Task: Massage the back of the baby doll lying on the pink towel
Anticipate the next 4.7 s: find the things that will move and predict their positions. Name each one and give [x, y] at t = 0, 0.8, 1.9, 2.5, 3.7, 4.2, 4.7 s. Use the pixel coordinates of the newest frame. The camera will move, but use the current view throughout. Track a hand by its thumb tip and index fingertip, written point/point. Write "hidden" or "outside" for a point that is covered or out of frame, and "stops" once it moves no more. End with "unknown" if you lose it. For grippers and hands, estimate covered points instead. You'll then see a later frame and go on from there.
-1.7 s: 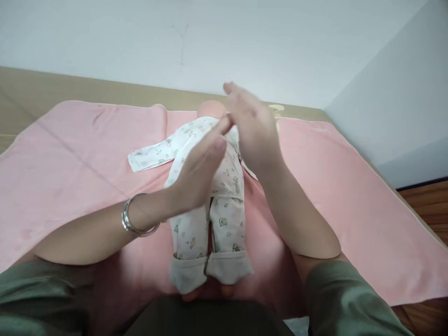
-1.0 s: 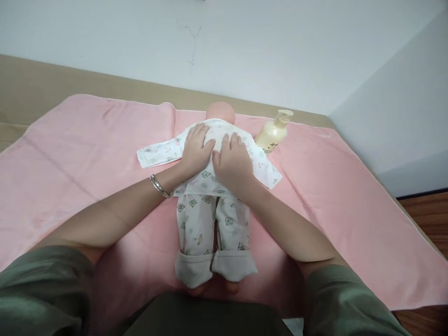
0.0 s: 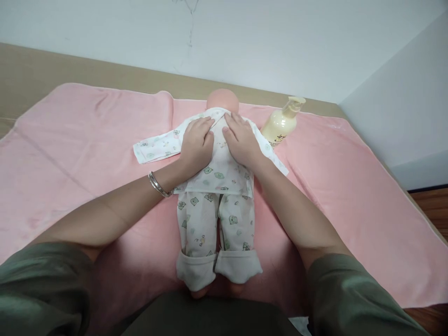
left hand: [209, 133]/[217, 122] [211, 132]/[217, 119] [209, 125]/[215, 116] [213, 129]/[216, 117] [219, 140]/[221, 123] [211, 129]/[215, 117] [213, 129]/[216, 116]
right hand: [223, 129]/[222, 114] [222, 133]/[231, 116] [217, 146]/[211, 127] [219, 141]/[225, 123] [227, 129]/[231, 113] [219, 140]/[214, 125] [220, 133]/[223, 115]

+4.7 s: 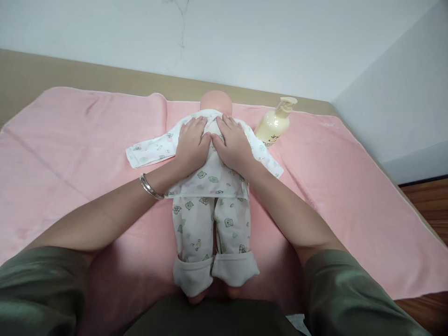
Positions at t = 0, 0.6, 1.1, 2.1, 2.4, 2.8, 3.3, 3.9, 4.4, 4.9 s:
left hand: [206, 131]/[209, 118] [210, 137]/[211, 123] [211, 137]/[213, 127] [213, 138]/[214, 132] [208, 126]/[210, 124] [207, 128]/[207, 119] [211, 138]/[212, 125] [213, 139]/[214, 125] [206, 131]/[208, 120] unknown
right hand: [214, 134]/[215, 117] [215, 134]/[224, 117] [216, 133]/[221, 118] [217, 129]/[220, 120] [218, 142]/[216, 139] [213, 132]/[216, 121] [215, 133]/[218, 117] [217, 130]/[221, 116] [213, 139]/[209, 126] [211, 147]/[211, 129]

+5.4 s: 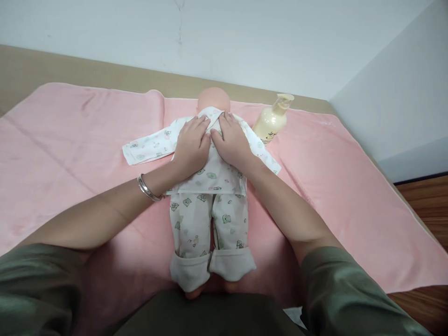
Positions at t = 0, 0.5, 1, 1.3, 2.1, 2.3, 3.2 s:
left hand: [208, 132]/[213, 121] [208, 134]/[212, 121] [208, 136]/[210, 119] [204, 132]/[206, 116] [202, 132]/[209, 119] [211, 139]/[217, 126] [199, 130]/[204, 117]
right hand: [215, 130]/[220, 112] [217, 133]/[219, 121] [217, 129]/[217, 112] [211, 138]/[213, 121] [214, 138]/[218, 122] [215, 131]/[218, 115] [220, 125]/[216, 99]

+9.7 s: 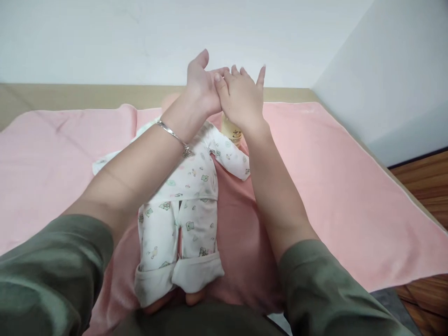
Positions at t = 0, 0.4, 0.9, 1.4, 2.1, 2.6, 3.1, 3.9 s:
right hand: [218, 73]/[213, 77] [221, 82]/[221, 98] [230, 91]/[226, 100] [225, 70]/[230, 99] [208, 85]/[212, 96] [56, 105]/[64, 50] [148, 23]/outside [181, 92]/[190, 88]

